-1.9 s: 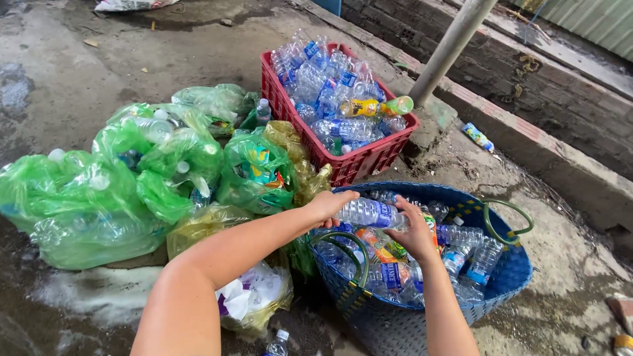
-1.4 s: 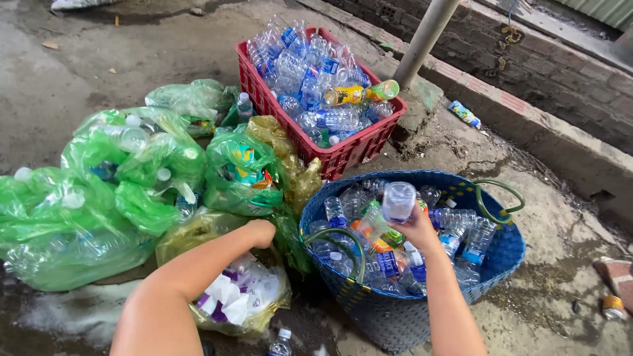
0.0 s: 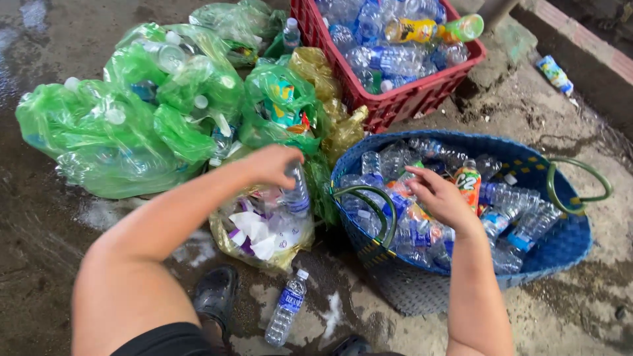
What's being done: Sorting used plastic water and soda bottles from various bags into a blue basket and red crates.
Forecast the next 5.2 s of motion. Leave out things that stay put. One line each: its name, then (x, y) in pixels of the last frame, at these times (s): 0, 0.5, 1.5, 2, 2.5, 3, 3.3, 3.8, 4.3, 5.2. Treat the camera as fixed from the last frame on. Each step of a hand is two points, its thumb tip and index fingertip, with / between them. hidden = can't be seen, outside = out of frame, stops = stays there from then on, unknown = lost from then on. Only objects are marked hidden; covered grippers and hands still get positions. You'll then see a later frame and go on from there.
clear water bottle with dark blue label: (295, 190) (381, 176) (373, 165) hidden hidden hidden hidden hidden hidden hidden
green plastic bag of colourful wrappers: (281, 109) (281, 109) (281, 109) (278, 127) (252, 134) (320, 112) (340, 184) (284, 199) (251, 183) (269, 205)
yellow plastic bag with paper rubbish: (259, 220) (259, 220) (259, 220) (259, 220) (259, 220) (275, 188) (246, 182) (251, 174) (248, 179) (266, 185)
left hand: (292, 184)/(301, 162) (355, 201)/(380, 175) (305, 179)/(318, 137) (269, 191)/(271, 192) (248, 147)/(248, 134) (268, 178)/(270, 169) (275, 154)/(276, 148) (279, 168)/(286, 159) (271, 193)/(278, 176) (280, 209)/(285, 199)
right hand: (410, 190)/(408, 169) (429, 161)/(408, 187) (372, 205)/(371, 171) (290, 204)/(288, 160) (291, 169)/(301, 132) (384, 114)/(383, 106) (389, 204)/(386, 199) (314, 235)/(313, 224) (292, 212)/(293, 201) (292, 208)/(298, 191)

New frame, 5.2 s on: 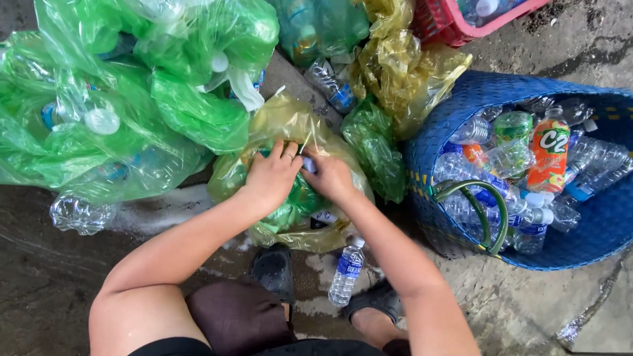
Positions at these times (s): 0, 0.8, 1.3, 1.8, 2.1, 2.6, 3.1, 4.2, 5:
clear water bottle with dark blue label: (310, 164) (496, 171) (450, 165) (445, 149) (432, 184) (441, 176) stops
clear water bottle with dark blue label and white cap: (346, 272) (346, 272) (346, 272) (346, 272) (346, 272) (346, 272) (346, 272) (327, 281) (485, 241)
green plastic bag of colourful wrappers: (285, 193) (316, 183) (316, 183) (316, 183) (316, 183) (316, 183) hidden hidden hidden
yellow plastic bag with paper rubbish: (289, 173) (289, 173) (289, 173) (289, 173) (289, 173) (289, 173) (300, 171) (360, 201) (322, 210)
small crumpled green plastic bag: (376, 148) (376, 148) (376, 148) (376, 148) (376, 148) (349, 162) (322, 198) (373, 179) hidden
left hand: (288, 176)/(293, 162) (391, 204)/(454, 168) (417, 144)/(414, 166) (446, 133)/(432, 142) (433, 176)/(396, 160) (337, 141)/(338, 121) (279, 200)/(307, 177) (320, 275)/(337, 271) (347, 232)/(366, 132)
right hand: (302, 171)/(307, 148) (578, 169)/(543, 172) (527, 168)/(511, 164) (480, 175)/(494, 170) (450, 205)/(473, 185) (336, 256)/(326, 233) (360, 239)/(350, 235) (445, 202)/(428, 182) (487, 267)/(519, 230)

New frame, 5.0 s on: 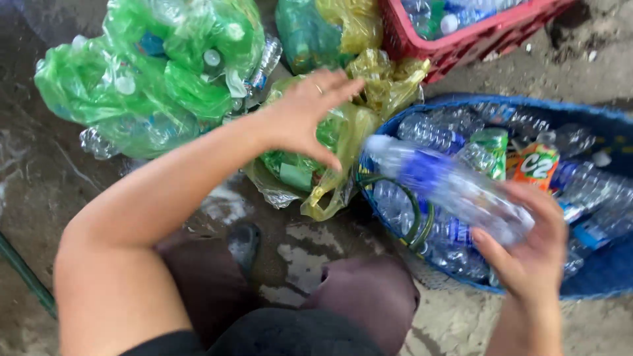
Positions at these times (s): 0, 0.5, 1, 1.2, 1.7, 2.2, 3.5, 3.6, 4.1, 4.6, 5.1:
clear water bottle with dark blue label and white cap: (450, 188) (460, 168) (460, 168) (460, 168) (460, 168) (460, 168) hidden hidden hidden hidden hidden
clear water bottle with light blue label: (262, 67) (262, 67) hidden hidden hidden (339, 34) (451, 128) (453, 132) (467, 161) (472, 179) (479, 121)
yellow plastic bag with paper rubbish: (312, 153) (317, 158) (348, 154) (348, 154) (348, 154) (348, 154) (348, 154) (348, 154) (348, 154) (323, 165) (315, 143)
left hand: (332, 178)/(358, 88) (332, 183)/(348, 150) (310, 34)/(306, 28) (309, 45)/(308, 32) (324, 57)/(327, 38) (353, 37)/outside (398, 114)/(406, 86) (400, 127)/(412, 100) (452, 142)/(441, 162) (356, 162)/(365, 139) (340, 176)/(355, 156)
right hand: (472, 234)/(511, 198) (413, 225)/(423, 189) (466, 264)/(458, 254) (487, 224)/(488, 214) (427, 204)/(438, 159) (456, 204)/(469, 167) (573, 133)/(536, 141) (576, 128)/(538, 141) (484, 206)/(531, 142) (483, 197)/(492, 154) (376, 90)/(405, 42)

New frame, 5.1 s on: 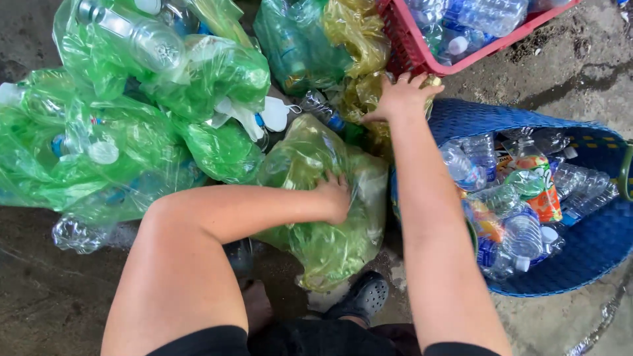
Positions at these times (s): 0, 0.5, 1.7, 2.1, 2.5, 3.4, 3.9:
clear water bottle with light blue label and white cap: (323, 110) (356, 109) (294, 127) (319, 119) (365, 121) (521, 119) (521, 119)
yellow plastic bag with paper rubbish: (321, 203) (348, 228) stops
crumpled yellow plastic bag: (378, 104) (394, 109) (332, 241) (375, 183) (375, 202) (375, 202) hidden
crumpled yellow plastic bag: (356, 35) (356, 35) (356, 35) (356, 35) (356, 35) (377, 67) (325, 180)
crumpled dark green plastic bag: hidden hidden (245, 224) (346, 191) (299, 211) stops
teal plastic bag of bottles: (300, 44) (300, 44) (300, 44) (300, 44) (300, 44) (300, 44) (325, 49)
left hand: (336, 216)/(345, 189) (347, 102)/(353, 96) (291, 201)/(311, 179) (301, 181)/(321, 155) (345, 180)/(329, 141) (353, 102)/(358, 97) (332, 105)/(328, 105)
right hand: (363, 128)/(384, 76) (393, 130)/(398, 117) (336, 225)/(337, 209) (353, 144)/(352, 132) (392, 200)/(406, 148) (401, 80)/(394, 57) (352, 74)/(372, 59)

